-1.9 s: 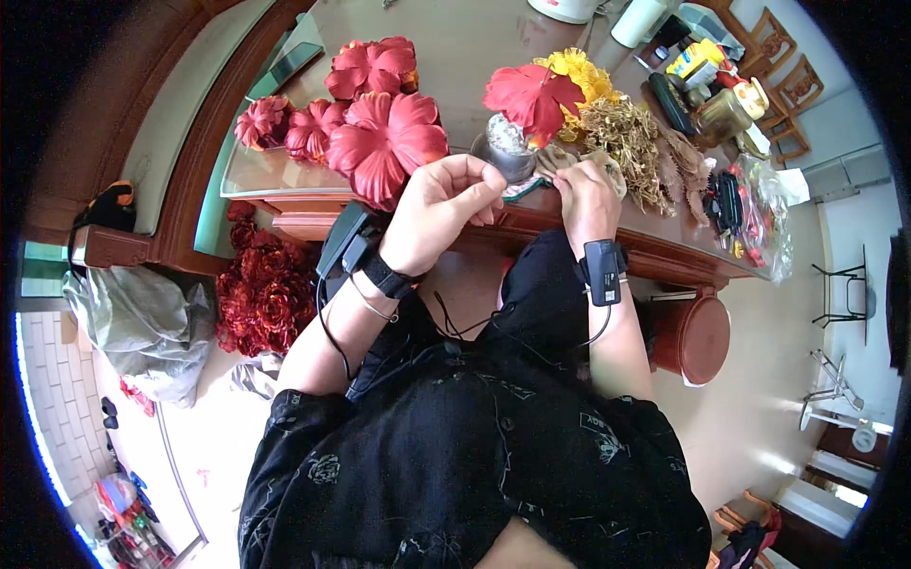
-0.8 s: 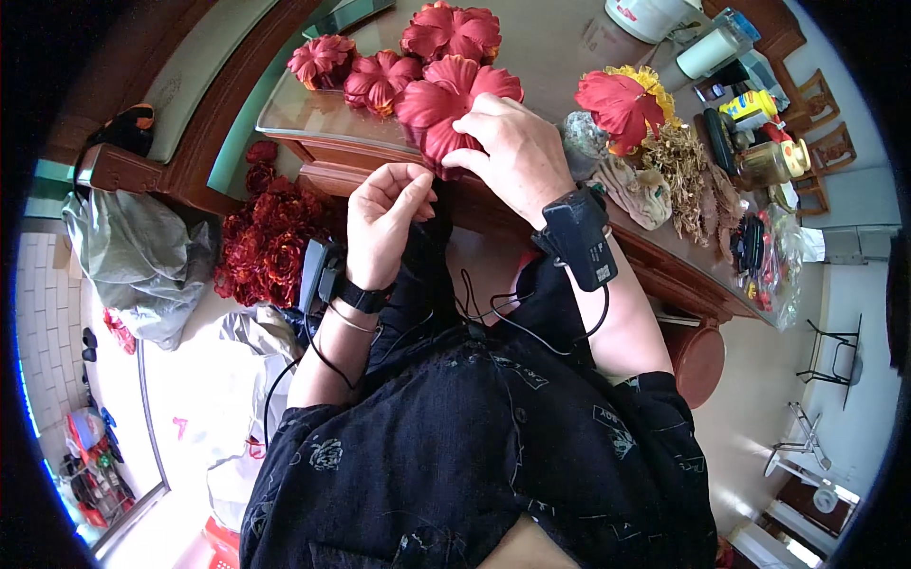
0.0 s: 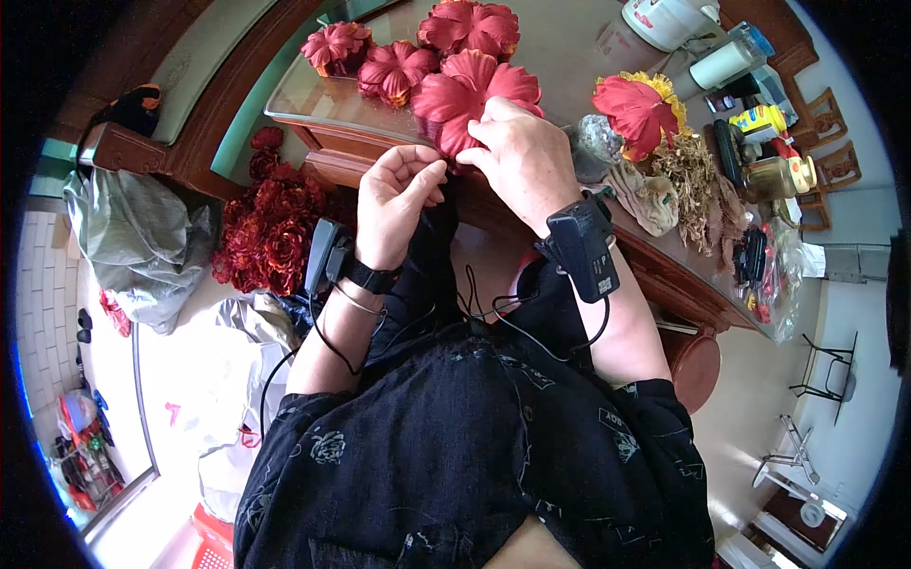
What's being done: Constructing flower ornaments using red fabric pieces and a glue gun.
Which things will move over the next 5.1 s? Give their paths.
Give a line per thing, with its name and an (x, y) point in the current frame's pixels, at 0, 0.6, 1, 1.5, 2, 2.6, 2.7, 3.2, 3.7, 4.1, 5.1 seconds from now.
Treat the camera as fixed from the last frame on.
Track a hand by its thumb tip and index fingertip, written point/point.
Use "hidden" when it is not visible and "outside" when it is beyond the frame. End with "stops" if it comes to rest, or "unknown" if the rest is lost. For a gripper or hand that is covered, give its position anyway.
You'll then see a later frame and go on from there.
large red fabric petal layer: (477, 95) (476, 98) (473, 94) (476, 94) (488, 75) (479, 95) (495, 76) (580, 28) (487, 107) (535, 133) (656, 110)
left hand: (441, 165)/(438, 157) (442, 163)/(438, 159) (456, 145)/(435, 134) (461, 147)/(454, 122) (461, 144)/(452, 124) (457, 135)/(448, 135) (454, 136)/(447, 137) (449, 140)/(439, 137) (526, 167)/(511, 129) (512, 142)/(522, 131) (645, 96)/(647, 92)
right hand: (467, 155)/(480, 139) (475, 133)/(482, 130) (481, 119)/(489, 122) (505, 92)/(510, 94) (517, 83)/(522, 83) (514, 77)/(519, 82) (540, 53)/(539, 61) (626, 24)/(617, 31) (534, 142)/(541, 133) (585, 166)/(614, 136) (699, 121)/(687, 112)

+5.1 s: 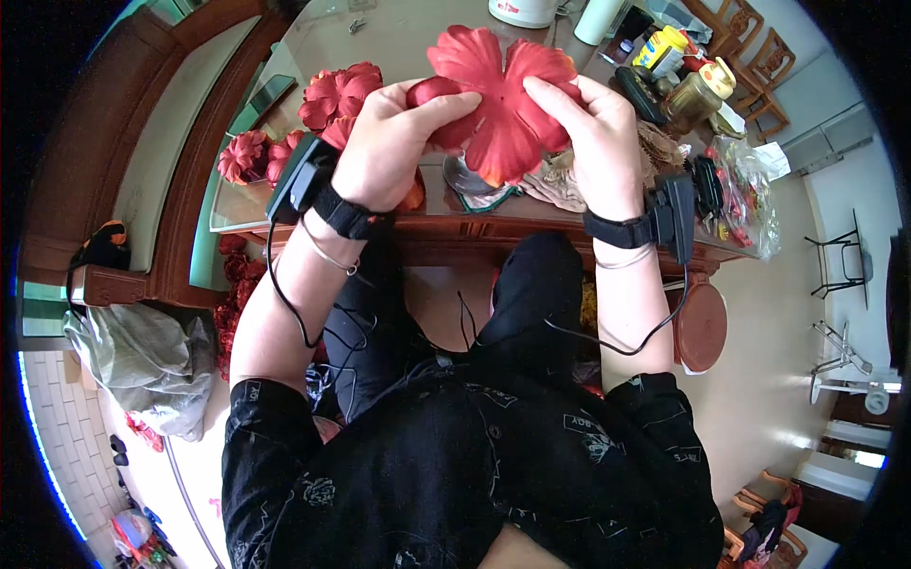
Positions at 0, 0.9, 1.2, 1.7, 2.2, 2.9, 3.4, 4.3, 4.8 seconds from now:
large red fabric petal layer: (503, 97) (500, 81) (500, 83) (496, 97) (493, 104) (486, 103) (481, 107) (493, 113) (496, 112)
left hand: (469, 94)/(476, 88) (470, 75)/(475, 68) (470, 71)/(477, 71) (470, 84)/(470, 82) (469, 93)/(469, 98) (464, 89)/(464, 102) (459, 88)/(461, 99) (486, 111)/(489, 88) (487, 115)/(490, 88)
right hand: (536, 86)/(528, 84) (527, 68)/(526, 72) (531, 70)/(529, 72) (521, 91)/(521, 95) (522, 103)/(543, 97) (518, 116)/(521, 112) (493, 165)/(500, 123) (505, 119)/(512, 106) (614, 175)/(617, 173)

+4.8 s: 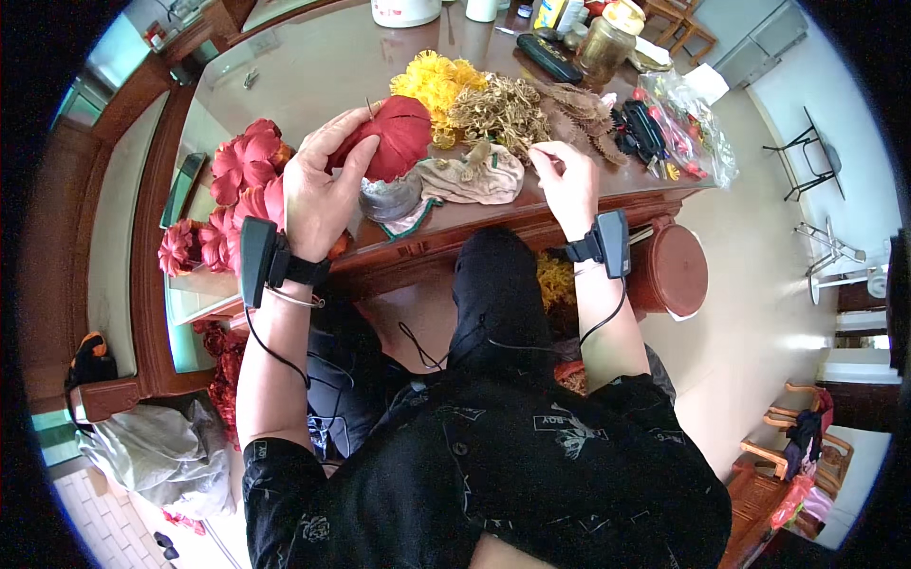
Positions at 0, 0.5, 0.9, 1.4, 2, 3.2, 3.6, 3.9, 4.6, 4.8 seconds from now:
small beige spiked plastic spacer: hidden hidden hidden hidden (508, 78) (494, 118) (491, 117) (464, 110) (358, 105) (357, 108)
left hand: (373, 142)/(369, 113) (366, 148)/(361, 118) (363, 153)/(357, 122) (363, 156)/(357, 123) (363, 156)/(356, 124) (370, 148)/(362, 117) (371, 157)/(358, 122) (357, 164)/(346, 137) (361, 151)/(356, 131) (359, 125)/(359, 119)
right hand: (534, 152)/(536, 148) (562, 94)/(562, 86) (529, 72)/(529, 64) (506, 93)/(490, 74) (503, 87)/(506, 77) (496, 134)/(489, 114) (504, 127)/(501, 102) (482, 111)/(478, 90) (379, 98)/(369, 84) (376, 102)/(364, 88)

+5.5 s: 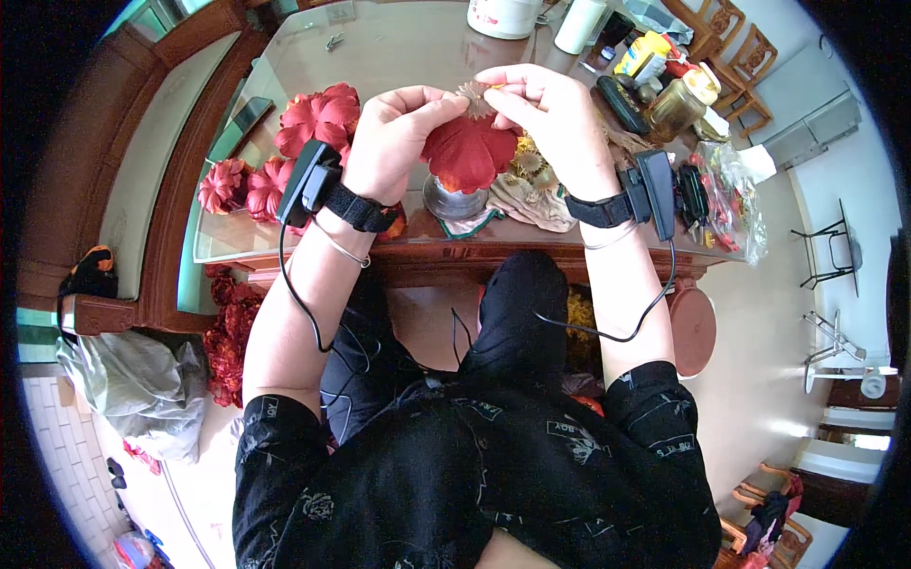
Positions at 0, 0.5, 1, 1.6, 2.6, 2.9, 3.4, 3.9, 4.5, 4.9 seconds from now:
small beige spiked plastic spacer: (475, 100) (476, 116) (472, 127) stops
large red fabric petal layer: (328, 183) (328, 183) (328, 183) (328, 183) (328, 183) (328, 183) (335, 199) (324, 202) (343, 240) (431, 193)
left hand: (457, 97)/(462, 104) (458, 116)/(466, 119) (458, 121)/(464, 122) (465, 136)/(466, 116) (442, 212)/(438, 189) (368, 264)/(364, 258) (323, 272)/(333, 274) (332, 249)/(319, 231) (339, 252)/(333, 227) (411, 203)/(418, 190)
right hand: (493, 96)/(482, 82) (488, 115)/(482, 105) (483, 121)/(477, 114) (486, 130)/(483, 116) (500, 209)/(506, 210) (430, 244)/(438, 228) (339, 251)/(342, 219) (348, 218)/(348, 201) (396, 252)/(414, 207) (467, 189)/(460, 174)

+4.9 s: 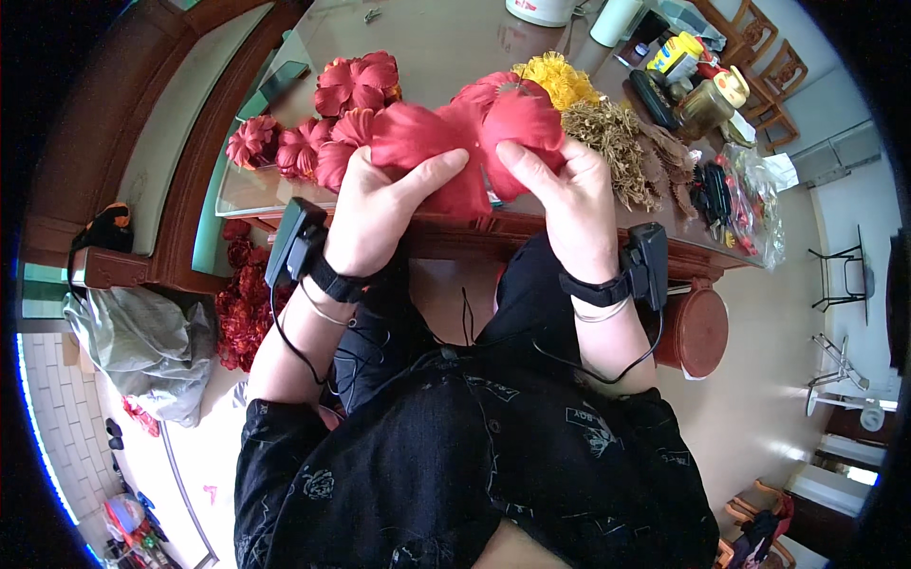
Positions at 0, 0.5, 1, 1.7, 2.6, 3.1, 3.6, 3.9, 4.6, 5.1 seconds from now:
large red fabric petal layer: (473, 149) (526, 75) (521, 80) (516, 95) (511, 99) (507, 101) stops
left hand: (453, 157)/(460, 146) (499, 68)/(509, 62) (495, 70)/(502, 67) (494, 81)/(499, 78) (478, 101)/(479, 95) (462, 105)/(462, 97) (447, 115)/(449, 102) (392, 138)/(398, 129) (333, 101)/(338, 107) (331, 95)/(340, 96)
right hand: (509, 148)/(501, 136) (556, 71)/(547, 71) (548, 77)/(544, 88) (539, 99)/(532, 92) (543, 120)/(529, 118) (547, 142)/(537, 143) (537, 184)/(539, 178) (492, 187)/(501, 179) (384, 122)/(387, 109) (356, 103)/(360, 97)

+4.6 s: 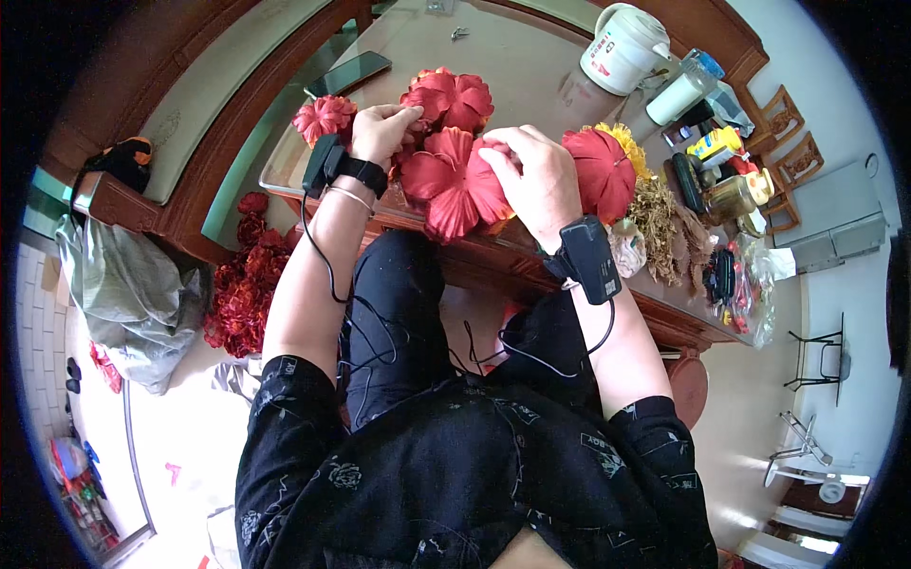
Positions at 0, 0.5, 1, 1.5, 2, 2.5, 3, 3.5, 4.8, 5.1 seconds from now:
red fabric petal layer with yellow tips: (450, 98) (447, 87) (449, 95) (452, 97) (450, 98) (552, 69) (556, 116) (509, 178) (610, 170) (611, 152)
left hand: (417, 108)/(418, 116) (434, 105)/(439, 108) (437, 108)/(436, 104) (430, 110)/(432, 104) (433, 114)/(435, 106) (405, 99)/(411, 98) (435, 84)/(427, 90) (506, 203)/(517, 201) (600, 161)/(605, 162) (601, 136)/(605, 139)
right hand: (488, 152)/(492, 140) (452, 120)/(456, 116) (444, 120)/(461, 117) (447, 121)/(463, 121) (444, 122)/(462, 126) (566, 57)/(571, 72) (594, 119)/(591, 130) (536, 219)/(546, 210) (651, 175)/(644, 170) (652, 155)/(645, 152)

